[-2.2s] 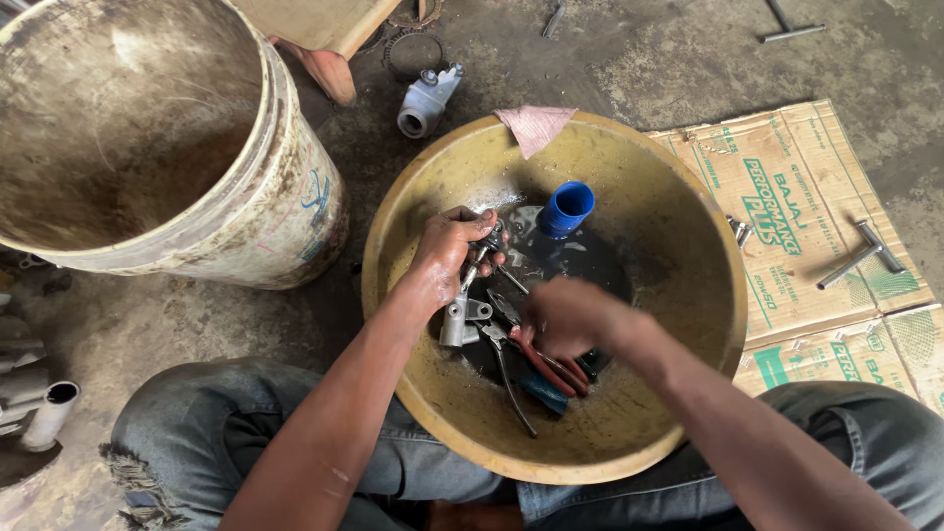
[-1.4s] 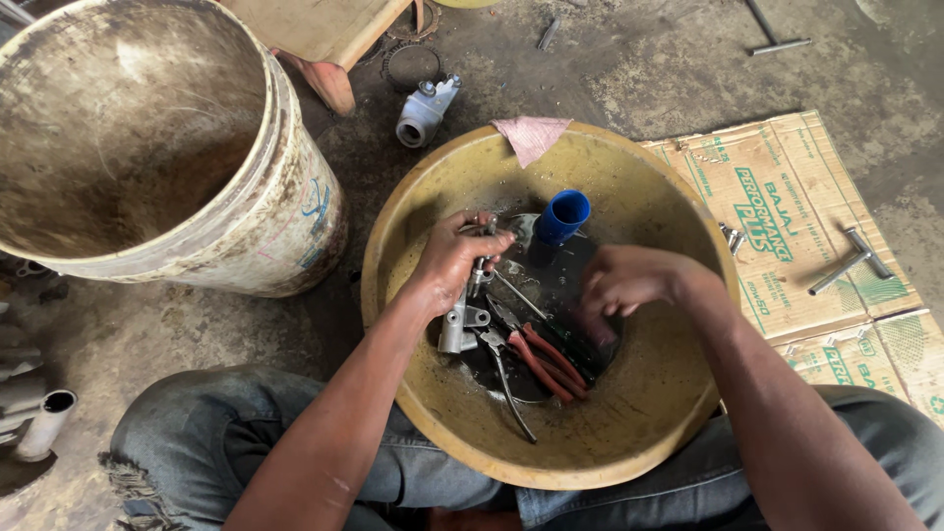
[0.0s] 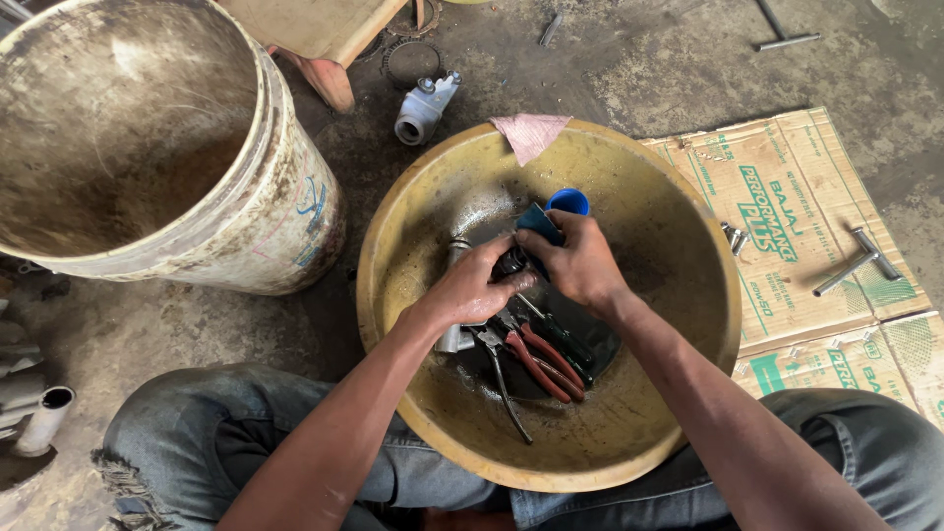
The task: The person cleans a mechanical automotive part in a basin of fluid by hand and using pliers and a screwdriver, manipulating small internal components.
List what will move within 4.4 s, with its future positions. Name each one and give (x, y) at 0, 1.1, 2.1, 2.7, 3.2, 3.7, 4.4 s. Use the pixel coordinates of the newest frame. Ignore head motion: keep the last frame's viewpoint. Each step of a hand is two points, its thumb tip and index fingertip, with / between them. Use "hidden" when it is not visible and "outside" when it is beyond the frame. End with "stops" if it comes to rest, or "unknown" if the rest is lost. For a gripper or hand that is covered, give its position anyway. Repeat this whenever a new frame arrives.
small dark metal shaft part: (510, 265) (506, 259) (516, 256) (520, 254) (509, 251) (532, 267) (528, 259)
blue-backed sandpaper piece: (537, 226) (551, 217) (543, 226) (560, 214) (563, 293) (552, 219) (551, 218)
left hand: (530, 283)/(527, 244) (512, 275)/(504, 272) (505, 274)/(502, 232) (517, 268)/(514, 254) (529, 256)/(531, 240) (534, 282)/(531, 253) (525, 280)/(520, 244)
right hand: (525, 236)/(528, 234) (545, 212)/(558, 209) (547, 219)/(559, 216) (553, 216)/(572, 206) (567, 309)/(568, 291) (540, 220)/(553, 210) (544, 223)/(562, 215)

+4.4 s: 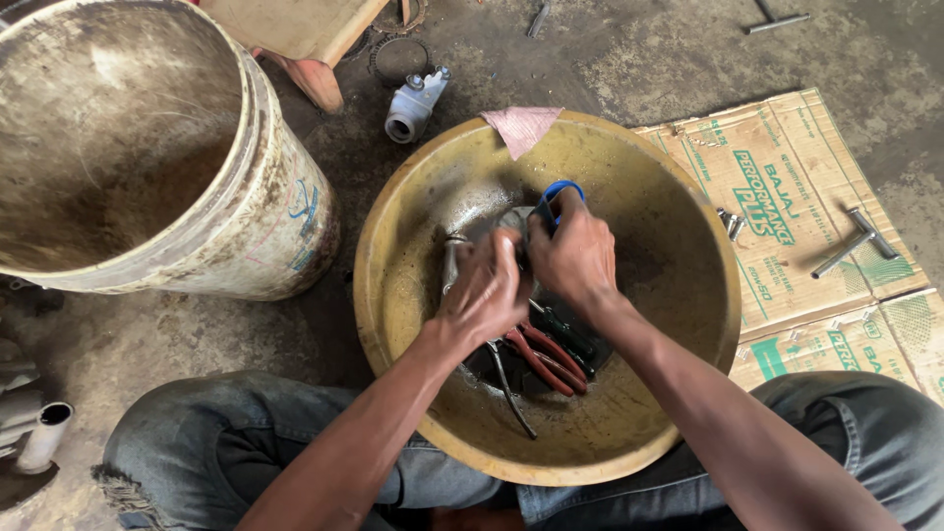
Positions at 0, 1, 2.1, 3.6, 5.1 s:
small dark metal shaft part: (521, 257) (505, 250) (501, 257) stops
blue-backed sandpaper piece: (543, 215) (557, 221) (524, 253) stops
left hand: (518, 278)/(513, 243) (523, 259)/(517, 224) (520, 276)/(525, 251) (509, 275)/(517, 249) (519, 282)/(522, 235)
right hand: (535, 220)/(554, 211) (550, 226)/(567, 206) (553, 256)/(520, 236) (546, 263)/(518, 242) (524, 263)/(522, 243)

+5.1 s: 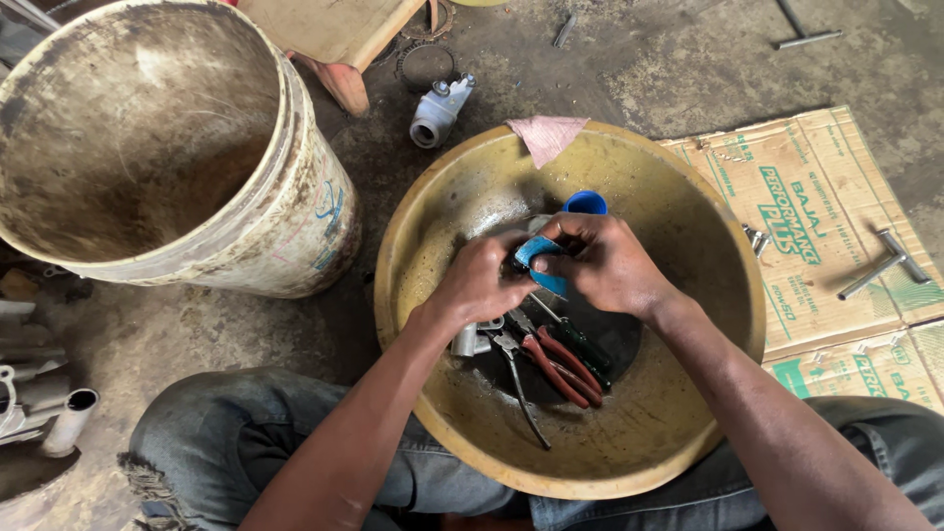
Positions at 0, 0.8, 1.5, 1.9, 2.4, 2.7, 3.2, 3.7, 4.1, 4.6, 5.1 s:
small dark metal shaft part: (516, 264) (522, 260) (532, 274) (522, 265) (521, 266) (511, 258) (507, 254) (525, 270) (531, 276) (520, 263) (514, 267)
blue-backed sandpaper piece: (543, 263) (559, 242) (553, 226) (543, 239) (556, 242) (564, 256) (558, 233) (541, 240) (542, 232) (572, 249) (567, 267)
left hand: (536, 286)/(540, 240) (533, 273)/(527, 248) (550, 291)/(526, 226) (522, 285)/(511, 244) (524, 282)/(510, 260) (523, 275)/(519, 253) (534, 263)/(519, 221) (519, 295)/(513, 270) (532, 300)/(514, 291) (526, 280)/(519, 254) (520, 265)/(510, 236)
right hand: (543, 268)/(541, 248) (558, 247)/(564, 235) (547, 234)/(562, 227) (541, 235)/(555, 227) (549, 237)/(558, 226) (567, 264)/(575, 244) (547, 250)/(553, 233) (534, 247)/(539, 238) (533, 233)/(545, 228) (562, 262)/(572, 240) (556, 277)/(568, 260)

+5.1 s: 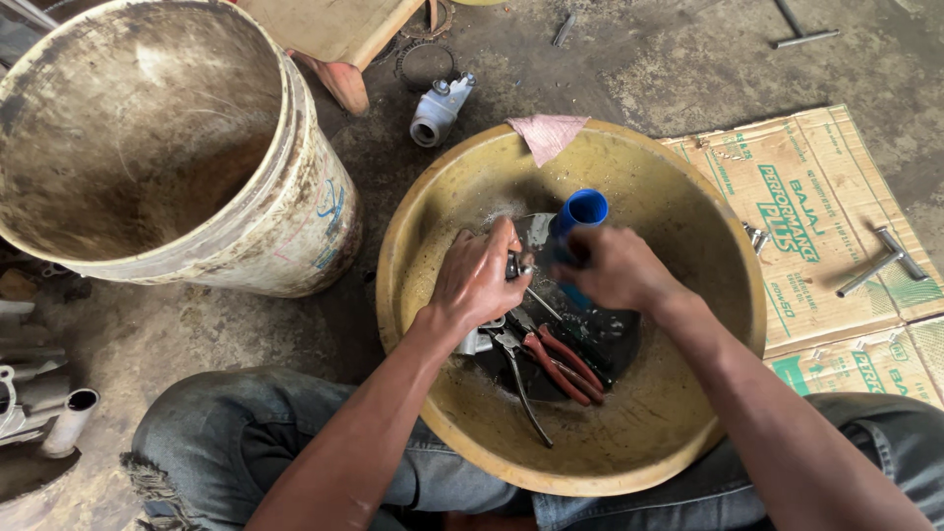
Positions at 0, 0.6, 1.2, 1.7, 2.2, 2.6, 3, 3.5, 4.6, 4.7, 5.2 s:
small dark metal shaft part: (516, 265) (521, 268) (526, 263) (524, 263) (529, 270) (534, 276) (519, 252) (525, 262) (521, 263) (522, 266) (526, 269)
blue-backed sandpaper piece: (569, 265) (542, 242) (553, 234) (564, 225) (554, 233) (556, 230) (563, 228) (543, 233) stops
left hand: (522, 263)/(512, 234) (525, 257)/(504, 233) (512, 275)/(512, 228) (518, 272)/(510, 203) (509, 272)/(521, 204) (520, 274)/(527, 196) (537, 263)/(527, 249) (524, 277)/(517, 247) (529, 278)/(513, 251) (528, 284)/(513, 247) (516, 278)/(511, 243)
right hand: (558, 275)/(570, 258) (532, 245)/(547, 241) (547, 240)/(558, 238) (546, 236)/(559, 234) (542, 238)/(558, 243) (549, 230)/(565, 235) (550, 236)/(549, 225) (536, 245)/(543, 243) (530, 251)/(529, 247) stops

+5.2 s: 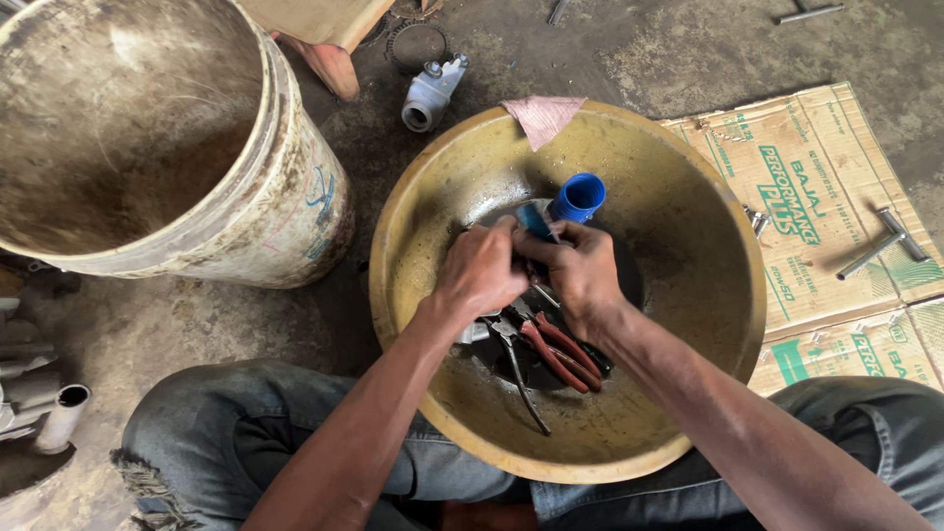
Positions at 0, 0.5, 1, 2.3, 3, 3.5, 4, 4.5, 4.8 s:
small dark metal shaft part: (522, 261) (515, 255) (517, 245) (516, 264) (514, 245) (508, 237) (517, 252) (516, 262) (514, 263)
blue-backed sandpaper piece: (535, 223) (537, 244) (597, 290) (534, 247) (601, 297) (572, 252) (556, 244) stops
left hand: (512, 270)/(507, 235) (526, 262)/(538, 241) (546, 259)/(528, 237) (542, 278)/(551, 257) (534, 268)/(547, 248) (524, 250)/(532, 234) (540, 282)/(526, 244) (547, 291)/(530, 229) (545, 293)/(533, 243)
right hand: (521, 245)/(523, 238) (561, 238)/(545, 227) (622, 300)/(618, 279) (555, 259)/(538, 240) (604, 304)/(612, 292) (563, 254)/(563, 243) (535, 265)/(531, 230) (537, 284)/(533, 253) (545, 272)/(535, 251)

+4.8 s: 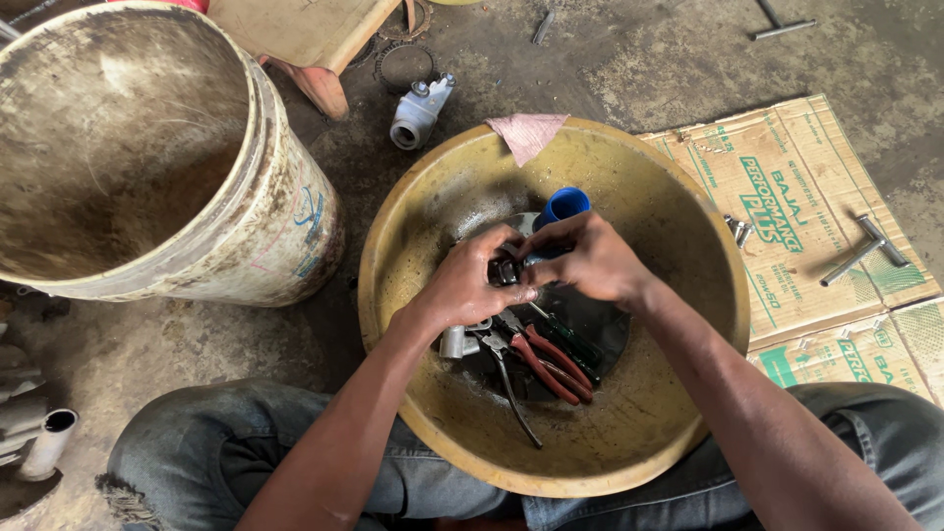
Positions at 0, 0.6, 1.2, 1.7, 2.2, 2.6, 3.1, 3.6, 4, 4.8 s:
small dark metal shaft part: (503, 271) (507, 271) (503, 258) (506, 251) (509, 253) (507, 257) (500, 260) (498, 266) (500, 253) (500, 259)
blue-backed sandpaper piece: (540, 257) (538, 256) (540, 247) (543, 265) (542, 266) (542, 271) (534, 271) (527, 276) (521, 280) (531, 275)
left hand: (534, 300)/(521, 252) (522, 293)/(516, 274) (520, 275)/(512, 243) (514, 267)/(517, 246) (517, 271)/(517, 264) (523, 269)/(520, 263) (508, 277)/(504, 272) (511, 289)/(520, 278) (504, 265)/(500, 256) (500, 270)/(499, 265)
right hand: (533, 280)/(523, 259) (529, 275)/(529, 254) (529, 264)/(521, 245) (537, 255)/(534, 249) (536, 257)/(536, 250) (540, 259)/(536, 250) (549, 263)/(530, 254) (547, 269)/(525, 261) (530, 268)/(525, 257) (532, 264)/(527, 254)

